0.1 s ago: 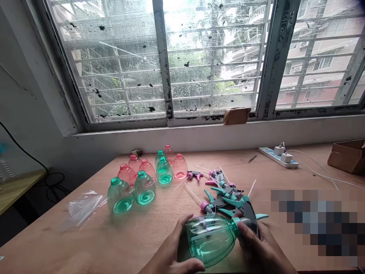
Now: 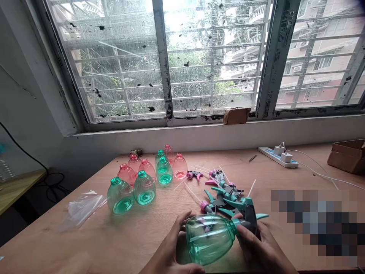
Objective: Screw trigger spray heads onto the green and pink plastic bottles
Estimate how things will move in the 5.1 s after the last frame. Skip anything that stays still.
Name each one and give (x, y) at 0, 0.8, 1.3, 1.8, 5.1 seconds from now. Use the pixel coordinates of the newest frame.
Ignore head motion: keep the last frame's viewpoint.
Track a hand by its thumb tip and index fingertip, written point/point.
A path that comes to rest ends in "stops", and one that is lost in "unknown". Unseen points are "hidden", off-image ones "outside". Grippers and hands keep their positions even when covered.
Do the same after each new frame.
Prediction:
green plastic bottle: (209, 239) (209, 238) (208, 237) (210, 237) (257, 170)
teal and grey spray head: (249, 218) (252, 219) (249, 219) (249, 217) (259, 150)
green plastic bottle: (144, 189) (144, 189) (144, 189) (144, 189) (177, 214)
left hand: outside/(191, 213) (203, 270)/(192, 214) (203, 269)/(193, 215) (205, 273)/(196, 216) (185, 229)/(169, 202)
right hand: (238, 222)/(232, 223) (240, 223)/(236, 224) (234, 219)/(241, 233) (235, 216)/(242, 233) unknown

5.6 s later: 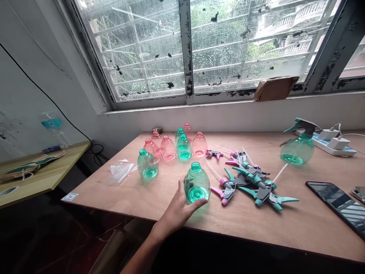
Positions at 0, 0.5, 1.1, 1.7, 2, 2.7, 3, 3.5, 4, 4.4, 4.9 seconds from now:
green plastic bottle: (197, 185) (199, 186) (201, 186) (194, 181) (201, 189) (204, 194) (211, 199) (222, 203) stops
teal and grey spray head: (253, 176) (253, 176) (269, 170) (277, 192) (295, 193) (300, 193) (290, 196) (264, 195) (269, 199) stops
left hand: (205, 198)/(191, 172) (206, 200)/(192, 175) (206, 198)/(196, 172) (193, 186)/(187, 174) (195, 188)/(191, 178) (199, 191)/(197, 182) (204, 199)/(202, 183) (214, 206)/(210, 183) (215, 210)/(212, 184) (214, 208)/(210, 183) (216, 213)/(213, 185)

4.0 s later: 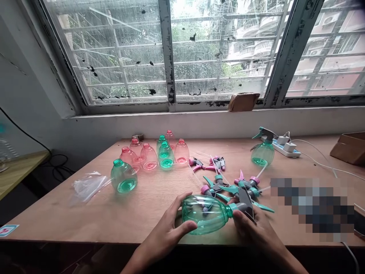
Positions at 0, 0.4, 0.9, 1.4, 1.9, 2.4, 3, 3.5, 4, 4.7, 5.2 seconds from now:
left hand: (196, 222)/(193, 194) (195, 220)/(191, 193) (197, 226)/(194, 195) (192, 216)/(189, 192) (192, 216)/(188, 192) (194, 224)/(186, 189) (186, 211)/(190, 193) (199, 231)/(190, 192) (200, 255)/(192, 193) (201, 252)/(192, 193) (198, 246)/(189, 191)
right hand: (233, 208)/(226, 209) (232, 212)/(222, 206) (229, 209)/(225, 205) (229, 209)/(222, 198) (230, 210)/(226, 202) (227, 213)/(226, 201) (232, 209)/(226, 206) (233, 208)/(228, 206) stops

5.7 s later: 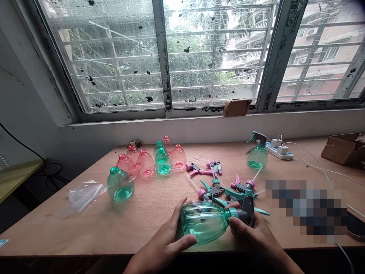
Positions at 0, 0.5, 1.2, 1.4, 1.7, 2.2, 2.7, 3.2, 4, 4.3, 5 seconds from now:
left hand: (194, 238)/(186, 198) (198, 256)/(188, 199) (196, 257)/(187, 199) (196, 257)/(187, 199) (193, 235)/(186, 199) (199, 261)/(187, 199) (195, 241)/(190, 201) (192, 238)/(190, 202) (193, 234)/(194, 204) (194, 236)/(194, 205) (195, 244)/(186, 200)

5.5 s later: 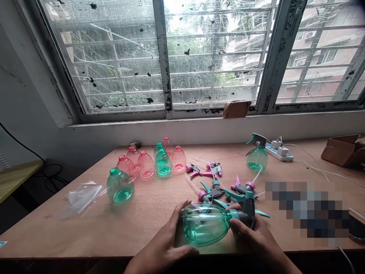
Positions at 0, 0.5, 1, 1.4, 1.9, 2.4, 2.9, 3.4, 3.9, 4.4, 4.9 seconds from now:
green plastic bottle: (205, 225) (205, 225) (205, 223) (204, 227) (203, 221) (204, 226) (205, 226) (206, 228) (204, 222) (205, 220) (211, 205)
teal and grey spray head: (248, 209) (247, 209) (247, 210) (245, 210) (245, 210) (248, 216) (244, 209) (246, 209) (241, 206) (242, 203) (236, 173)
left hand: (194, 253)/(188, 201) (188, 228)/(187, 201) (196, 258)/(188, 200) (190, 228)/(192, 204) (193, 241)/(183, 197) (198, 252)/(194, 206) (201, 258)/(192, 208) (200, 257)/(195, 208) (199, 252)/(193, 207) (200, 251)/(194, 208) (198, 254)/(193, 204)
right hand: (231, 217)/(225, 214) (230, 216)/(227, 214) (230, 216)/(228, 215) (233, 219)/(227, 217) (229, 217)/(222, 214) (239, 212)/(232, 228) (233, 204)/(234, 234) (241, 210)/(228, 219) (246, 202)/(227, 212) (247, 205)/(234, 226) (232, 197)/(227, 188)

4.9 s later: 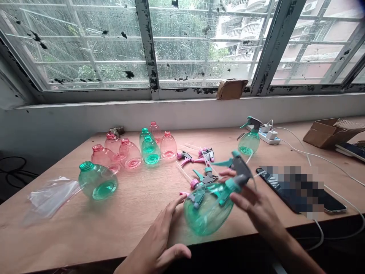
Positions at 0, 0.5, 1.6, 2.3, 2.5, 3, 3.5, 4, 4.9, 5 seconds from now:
green plastic bottle: (208, 209) (273, 148) (274, 151) stops
teal and grey spray head: (240, 169) (286, 127) (284, 130) stops
green plastic bottle: (98, 181) (98, 181) (107, 180) (168, 207) (167, 203) (170, 207) (175, 213) (189, 217) (199, 219) (199, 219)
teal and grey spray head: hidden (226, 193) (226, 193) (225, 191) (236, 187) (257, 181) (249, 185) (238, 202) (244, 203) (246, 201)
left hand: (191, 254)/(185, 199) (189, 244)/(187, 202) (119, 172)/(103, 163) (176, 232)/(165, 192) (173, 226)/(159, 195) (170, 221)/(160, 200) (171, 224)/(168, 199) (188, 236)/(182, 200) (186, 235)/(186, 200) (191, 239)/(188, 200)
right hand: (229, 192)/(221, 180) (275, 134)/(285, 137) (253, 164)/(255, 157) (215, 198)/(217, 178) (228, 193)/(227, 178) (253, 185)/(245, 182) (247, 186)/(238, 189) (223, 209)/(217, 200) (224, 211)/(221, 203) (225, 206)/(223, 203)

